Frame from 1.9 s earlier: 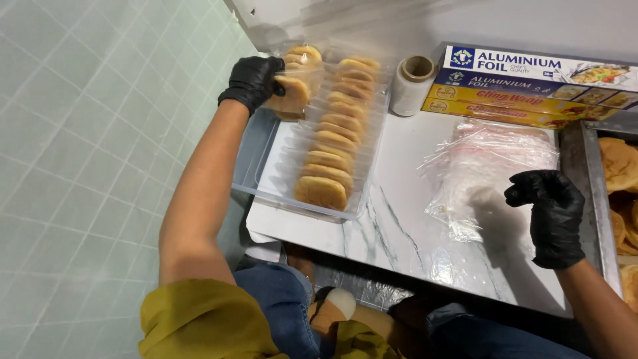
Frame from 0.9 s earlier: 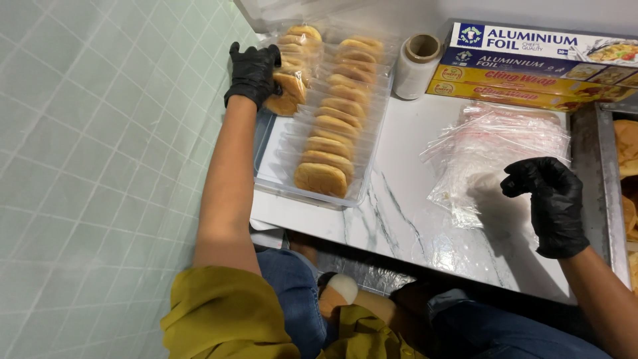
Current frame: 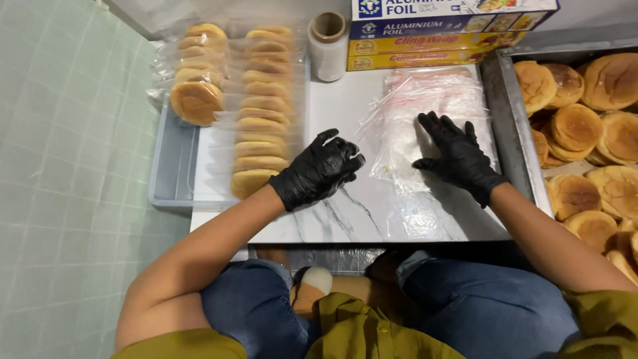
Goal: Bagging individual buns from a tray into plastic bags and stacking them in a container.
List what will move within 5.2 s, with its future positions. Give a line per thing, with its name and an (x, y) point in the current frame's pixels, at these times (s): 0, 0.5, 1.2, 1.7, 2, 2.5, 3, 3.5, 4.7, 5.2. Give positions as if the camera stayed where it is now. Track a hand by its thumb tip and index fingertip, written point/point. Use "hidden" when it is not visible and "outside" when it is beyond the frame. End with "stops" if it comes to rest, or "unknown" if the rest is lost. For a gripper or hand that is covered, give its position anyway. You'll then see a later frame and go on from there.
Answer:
clear plastic bag: (429, 140) (429, 140) (429, 140) (409, 153) (406, 156) (406, 155) (407, 160) (418, 151) (411, 147) (410, 153)
left hand: (355, 178)/(359, 164) (366, 181)/(367, 165) (368, 176)/(369, 162) (396, 166)/(385, 119) (404, 142)/(406, 122) (394, 137)/(396, 118) (400, 139)/(397, 128) (396, 147)/(386, 149) (384, 129)/(378, 126) (397, 141)/(394, 129)
right hand: (415, 163)/(419, 114) (418, 152)/(413, 122) (448, 132)/(454, 100) (420, 140)/(426, 127) (417, 149)/(420, 129) (436, 126)/(432, 118) (438, 122)/(438, 115) (452, 114)/(474, 85) (447, 117)/(447, 116) (445, 114)/(442, 115)

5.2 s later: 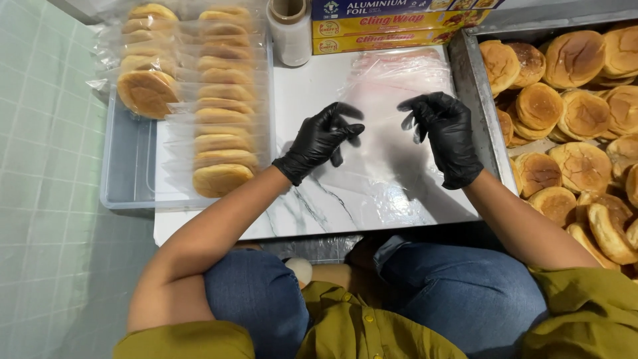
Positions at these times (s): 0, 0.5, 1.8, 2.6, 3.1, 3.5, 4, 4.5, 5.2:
clear plastic bag: (377, 142) (375, 111) (379, 132) (370, 142) (377, 144) (378, 144) (377, 145) (384, 153) (385, 165)
left hand: (364, 129)/(361, 117) (344, 107)/(341, 107) (359, 122)/(353, 128) (354, 115)/(349, 119) (356, 120)/(350, 121) (358, 124)/(350, 125) (360, 118)/(351, 101) (365, 131)/(360, 125) (353, 119)/(359, 124)
right hand: (412, 100)/(408, 101) (389, 129)/(391, 104) (408, 102)/(406, 103) (398, 105)/(393, 102) (396, 102)/(396, 100) (402, 94)/(405, 92) (406, 98)/(408, 94) (413, 95)/(414, 96) (412, 99)/(409, 102)

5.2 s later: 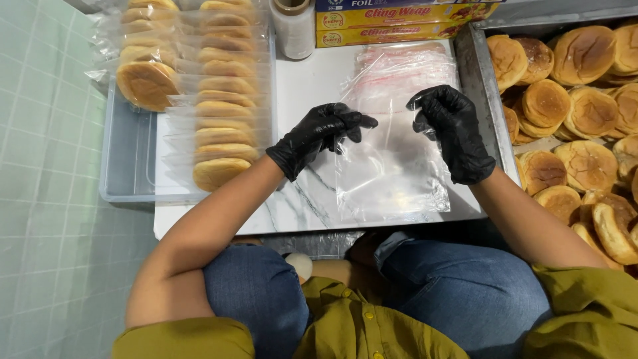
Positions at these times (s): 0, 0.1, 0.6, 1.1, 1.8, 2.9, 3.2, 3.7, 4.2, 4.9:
clear plastic bag: (389, 162) (389, 162) (384, 130) (383, 122) (384, 133) (391, 156) (391, 161) (386, 156) (384, 158) (412, 150)
left hand: (358, 115)/(363, 119) (360, 118)/(365, 127) (352, 110)/(361, 122) (348, 100)/(354, 110) (353, 122)/(355, 126) (354, 122)/(368, 114) (352, 124)/(356, 124) (353, 112)/(352, 121) (368, 133)/(361, 139) (369, 140)/(368, 140)
right hand: (418, 94)/(415, 97) (418, 99)/(415, 102) (412, 108)/(411, 115) (414, 106)/(411, 115) (433, 87)/(430, 94) (423, 104)/(416, 111) (425, 101)/(414, 101) (421, 103)/(416, 111) (415, 110)/(408, 112) (444, 123)/(445, 117)

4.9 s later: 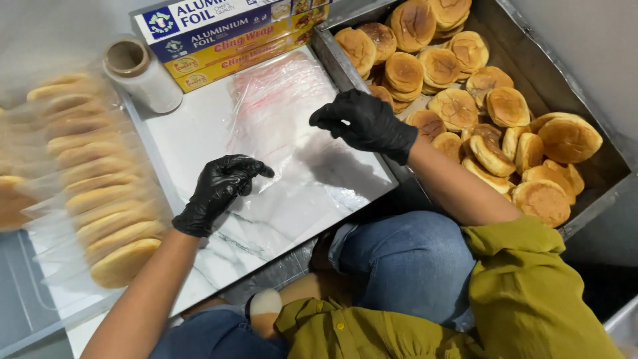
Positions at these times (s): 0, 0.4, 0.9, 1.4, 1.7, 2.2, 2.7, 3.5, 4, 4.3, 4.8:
clear plastic bag: (304, 160) (303, 170) (298, 173) (289, 174) (284, 177) (275, 198) (273, 207) stops
round golden bun: (491, 155) (491, 155) (492, 129) (437, 83) (321, 103) (270, 161) (268, 159) (272, 165) (271, 160) (270, 164) (267, 152)
left hand: (263, 166)/(263, 166) (253, 169)/(259, 166) (257, 161)/(258, 166) (255, 157)/(257, 153) (249, 152)/(255, 144) (270, 165)/(264, 171) (263, 158)/(256, 175) (267, 160)/(257, 177) (281, 175)/(269, 180) stops
right hand: (319, 126)/(317, 121) (439, 126)/(448, 116) (499, 123)/(489, 103) (452, 67)/(436, 51) (331, 83)/(319, 62) (266, 147)/(252, 116) (277, 144)/(265, 116) (271, 161)/(267, 124) (279, 135)/(275, 123) (268, 160)/(264, 132) (281, 125)/(277, 119)

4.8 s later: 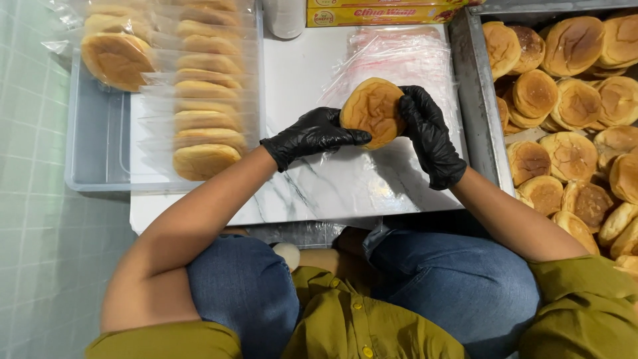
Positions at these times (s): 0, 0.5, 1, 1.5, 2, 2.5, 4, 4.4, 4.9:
clear plastic bag: (354, 168) (351, 168) (348, 167) (343, 157) (337, 176) (337, 175) (355, 174) (360, 169) (349, 191)
round golden bun: (374, 114) (372, 116) (374, 111) (371, 114) (366, 123) (363, 126) (371, 123) (401, 90) (405, 78)
left hand: (378, 140)/(359, 143) (373, 136)/(353, 141) (353, 106)/(338, 144) (341, 99)/(337, 125) (377, 128)/(350, 107) (349, 108)/(345, 129) (372, 144)/(363, 124) (365, 136)/(361, 113) (353, 145)/(360, 146)
right hand: (399, 94)/(393, 87) (368, 123)/(385, 80) (377, 110)/(388, 82) (375, 115)/(389, 85) (365, 127)/(379, 87) (365, 131)/(375, 87) (368, 138)/(373, 95) (398, 92)/(413, 72) (421, 85)/(432, 47)

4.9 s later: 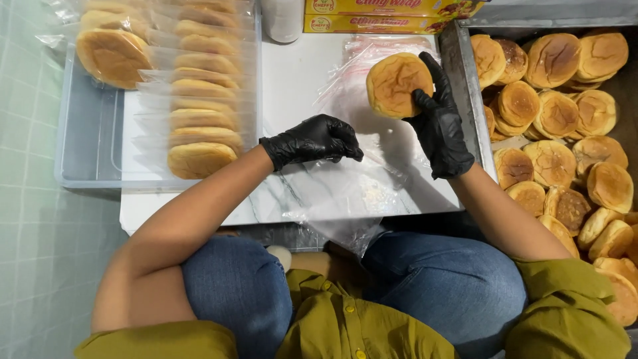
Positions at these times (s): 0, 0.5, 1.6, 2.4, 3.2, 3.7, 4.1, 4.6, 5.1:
clear plastic bag: (344, 194) (360, 167) (355, 165) (364, 161) (357, 141) (350, 152) (354, 142) (353, 130) (355, 127)
round golden bun: (400, 86) (383, 106) (366, 141) (367, 144) (356, 129) (349, 145) (348, 138) (349, 125) (351, 126)
left hand: (348, 150)/(355, 151) (364, 140)/(362, 134) (359, 123)/(342, 122) (364, 149)/(352, 129) (356, 127)/(346, 104) (357, 139)/(351, 113) (359, 134)/(353, 106) (358, 120)/(348, 94) (358, 117)/(349, 94)
right hand: (414, 93)/(425, 58) (402, 97)/(402, 70) (394, 126)/(372, 87) (366, 125)/(368, 106) (377, 117)/(389, 97) (354, 140)/(361, 120) (387, 105)/(392, 87) (379, 105)/(387, 94) (384, 101)/(381, 101)

